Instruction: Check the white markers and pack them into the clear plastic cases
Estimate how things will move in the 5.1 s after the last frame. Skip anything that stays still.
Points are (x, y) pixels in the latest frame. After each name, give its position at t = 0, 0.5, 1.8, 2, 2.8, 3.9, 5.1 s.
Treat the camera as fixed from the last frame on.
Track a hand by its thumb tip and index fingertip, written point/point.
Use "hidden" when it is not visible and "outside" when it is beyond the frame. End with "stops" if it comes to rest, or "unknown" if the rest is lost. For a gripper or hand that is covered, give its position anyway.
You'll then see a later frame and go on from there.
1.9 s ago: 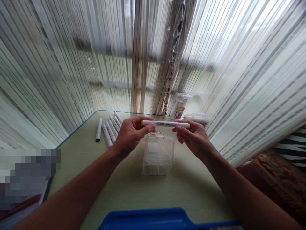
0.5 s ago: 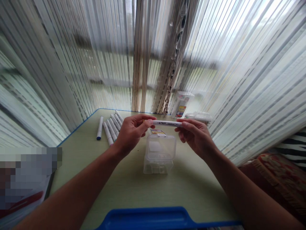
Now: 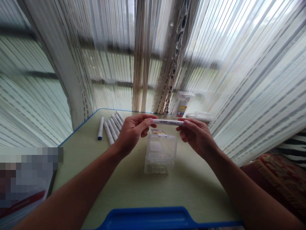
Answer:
left hand: (154, 120)/(158, 119) (149, 117)/(157, 116) (161, 126)/(159, 121) (160, 125)/(159, 121) (154, 118)/(156, 118) (151, 117)/(156, 117) (156, 119)/(156, 117)
right hand: (184, 122)/(179, 120) (189, 119)/(179, 118) (180, 125)/(177, 122) (179, 127)/(177, 122) (185, 122)/(179, 120) (188, 117)/(180, 117) (184, 120)/(179, 119)

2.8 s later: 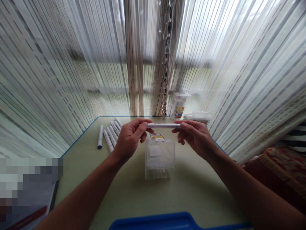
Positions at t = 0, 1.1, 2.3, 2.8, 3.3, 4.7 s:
left hand: (150, 124)/(152, 123) (146, 123)/(152, 122) (152, 125)/(153, 122) (152, 125)/(153, 124) (156, 130)/(153, 126) (152, 126)/(153, 123)

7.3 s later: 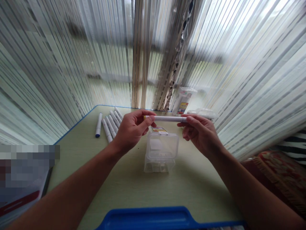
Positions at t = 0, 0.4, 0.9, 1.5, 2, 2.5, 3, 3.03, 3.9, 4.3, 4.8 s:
left hand: (157, 118)/(157, 117) (159, 121)/(157, 118) (151, 114)/(156, 113) (160, 123)/(157, 118) (151, 114)/(155, 113) (159, 123)/(157, 120) (157, 117)/(157, 118) (156, 117)/(157, 118) (153, 116)/(156, 116) (154, 116)/(156, 116) (162, 125)/(157, 120)
right hand: (187, 117)/(182, 117) (185, 120)/(182, 118) (190, 116)/(183, 115) (182, 123)/(181, 121) (191, 116)/(180, 115) (183, 122)/(181, 120) (186, 119)/(181, 118) (187, 118)/(181, 117) (191, 116)/(181, 115) (189, 117)/(182, 116) (181, 124)/(181, 122)

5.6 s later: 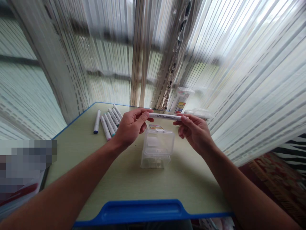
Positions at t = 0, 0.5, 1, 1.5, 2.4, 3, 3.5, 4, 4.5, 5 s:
left hand: (152, 114)/(154, 113) (159, 122)/(156, 118) (154, 115)/(154, 115) (149, 113)/(154, 113) (157, 119)/(156, 117) (148, 113)/(154, 113) stops

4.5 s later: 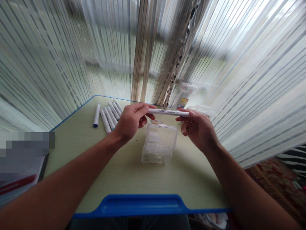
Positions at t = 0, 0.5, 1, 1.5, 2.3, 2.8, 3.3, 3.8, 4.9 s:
left hand: (151, 108)/(157, 109) (151, 108)/(157, 109) (151, 109)/(157, 109) (151, 109)/(157, 110) (161, 115)/(159, 113) (156, 109)/(158, 109) (153, 104)/(157, 110) (159, 111)/(157, 109) (158, 112)/(157, 110)
right hand: (190, 113)/(180, 112) (189, 113)/(180, 112) (190, 113)/(180, 112) (190, 112)/(181, 112) (181, 118)/(178, 115) (187, 113)/(179, 112) (186, 114)/(180, 112) (187, 112)/(183, 117) (186, 114)/(183, 112)

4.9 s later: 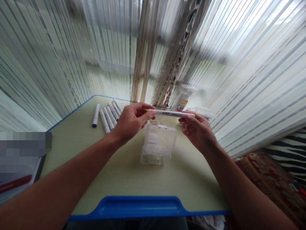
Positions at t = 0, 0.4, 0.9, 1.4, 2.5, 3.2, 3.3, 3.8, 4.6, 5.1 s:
left hand: (158, 114)/(157, 111) (159, 114)/(158, 111) (163, 120)/(162, 109) (163, 120)/(162, 109) (156, 116)/(152, 114) (162, 120)/(161, 111) (161, 119)/(161, 110) (154, 117)/(152, 114) (156, 115)/(155, 113) (158, 118)/(157, 114)
right hand: (185, 116)/(183, 114) (184, 116)/(182, 115) (181, 118)/(179, 116) (181, 119)/(179, 117) (182, 124)/(183, 118) (178, 122)/(177, 119) (179, 122)/(177, 119) (180, 123)/(181, 119) (179, 121)/(178, 119) (178, 120)/(177, 120)

